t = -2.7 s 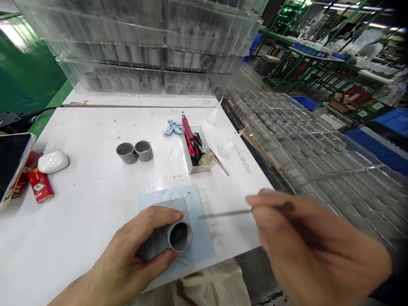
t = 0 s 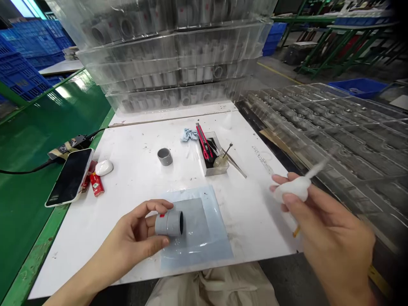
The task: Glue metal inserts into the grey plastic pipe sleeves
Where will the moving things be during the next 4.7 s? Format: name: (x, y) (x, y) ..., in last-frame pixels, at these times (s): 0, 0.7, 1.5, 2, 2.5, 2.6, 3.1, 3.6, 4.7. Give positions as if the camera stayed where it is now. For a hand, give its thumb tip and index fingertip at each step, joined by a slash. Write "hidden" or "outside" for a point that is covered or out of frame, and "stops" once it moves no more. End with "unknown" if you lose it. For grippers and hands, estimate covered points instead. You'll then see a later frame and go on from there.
grey plastic pipe sleeve: (170, 224) (168, 225) (170, 228) (170, 229) (171, 235) stops
white glue bottle: (293, 190) (256, 247) (234, 240) (238, 239) (242, 237) (240, 235) (238, 232) (238, 236) (239, 230)
left hand: (172, 233)/(167, 214) (164, 211)/(175, 215) (166, 211)/(177, 220) (166, 212)/(177, 218) (166, 228)/(172, 219) (166, 228)/(172, 219) (169, 228)/(173, 219) (168, 230)/(175, 219) (166, 243)/(172, 225)
right hand: (282, 193)/(288, 177) (247, 247)/(227, 232) (222, 245)/(215, 223) unknown

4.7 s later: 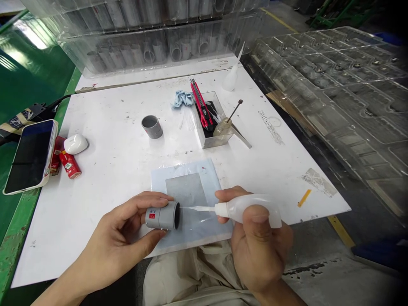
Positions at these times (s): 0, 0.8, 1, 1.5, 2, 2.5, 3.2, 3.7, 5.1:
white glue bottle: (251, 209) (244, 209) (244, 210) (244, 214) (242, 209) (247, 212) (253, 216) (244, 211) (246, 209)
right hand: (251, 203)/(221, 200) (241, 204)/(216, 201) (238, 206)/(216, 201) (239, 211)/(214, 207) (236, 206)/(216, 201) (247, 206)/(218, 208) (252, 209)/(219, 210) (240, 204)/(215, 208) (248, 201)/(217, 206)

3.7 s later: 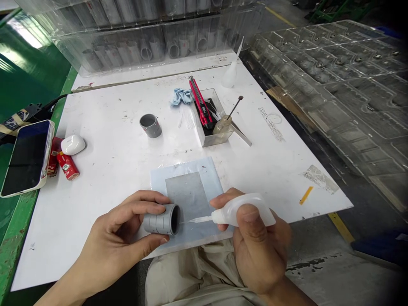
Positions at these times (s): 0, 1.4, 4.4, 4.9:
grey plastic pipe sleeve: (161, 219) (160, 217) (171, 205) (170, 204)
white glue bottle: (246, 210) (247, 208) (246, 107) (246, 107)
round metal insert: hidden hidden (253, 174) (219, 197)
left hand: (164, 231)/(164, 213) (164, 229)/(165, 202) (175, 211)/(168, 191) (170, 210)/(170, 190)
right hand: (242, 203)/(216, 207) (250, 200)/(219, 205) (260, 178)/(251, 171) (231, 202)/(221, 193)

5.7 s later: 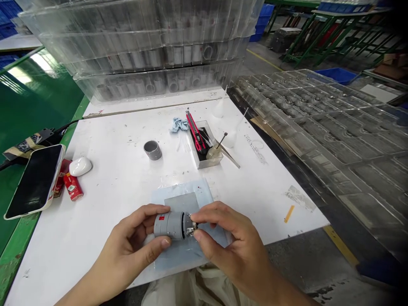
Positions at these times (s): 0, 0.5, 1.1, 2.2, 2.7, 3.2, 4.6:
grey plastic pipe sleeve: (170, 225) (170, 226) (164, 223) (167, 221) (167, 217) (168, 217) (172, 233)
thin metal rod with knob: (220, 143) (220, 143) (220, 143) (222, 141) (185, 208) (183, 206) hidden
round metal insert: (189, 224) (188, 225) (181, 220) (164, 222) (166, 219) (167, 218) hidden
left hand: (170, 231)/(168, 211) (171, 233)/(169, 212) (162, 229)/(166, 206) (178, 227)/(174, 205) (178, 225)/(175, 203) (179, 224)/(175, 202) (181, 239)/(185, 218)
right hand: (196, 230)/(189, 221) (195, 232)/(188, 223) (184, 258)/(182, 216) (222, 135)/(224, 139) (182, 206)/(176, 203) (178, 200)/(172, 196) unknown

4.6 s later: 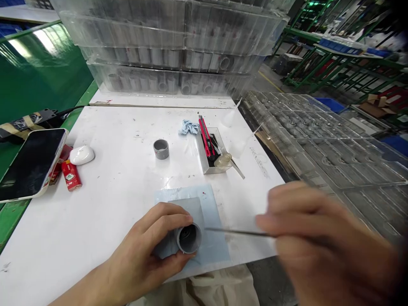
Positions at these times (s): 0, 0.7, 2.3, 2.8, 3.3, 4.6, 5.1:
grey plastic pipe sleeve: (182, 238) (187, 238) (143, 249) outside hidden hidden hidden
grey plastic pipe sleeve: (161, 149) (161, 149) (161, 149) (161, 149) (161, 149) (160, 235) (163, 240)
white glue bottle: (240, 146) (240, 146) (242, 148) (250, 158) (259, 171) (258, 259) (244, 249)
thin metal rod with knob: hidden (208, 230) (229, 151) stops
left hand: (185, 245)/(195, 224) (186, 248)/(197, 218) (149, 237)/(162, 224) unknown

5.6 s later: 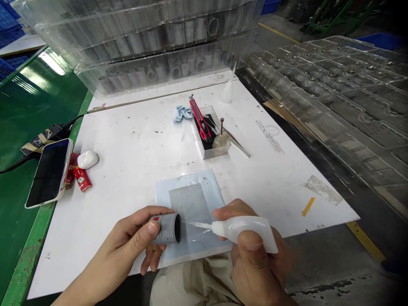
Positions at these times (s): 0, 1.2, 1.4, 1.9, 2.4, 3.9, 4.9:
white glue bottle: (247, 231) (252, 225) (249, 221) (246, 219) (245, 222) (245, 222) (249, 225)
left hand: (158, 217)/(174, 215) (167, 236)/(169, 214) (168, 236)/(168, 214) (169, 238)/(167, 215) (168, 239)/(167, 218) (164, 239)/(168, 217) (165, 243)/(156, 236)
right hand: (246, 230)/(216, 219) (257, 223)/(224, 218) (252, 217)/(222, 213) (244, 214)/(218, 211) (243, 216)/(218, 219) (245, 218)/(220, 215) (253, 219)/(224, 222)

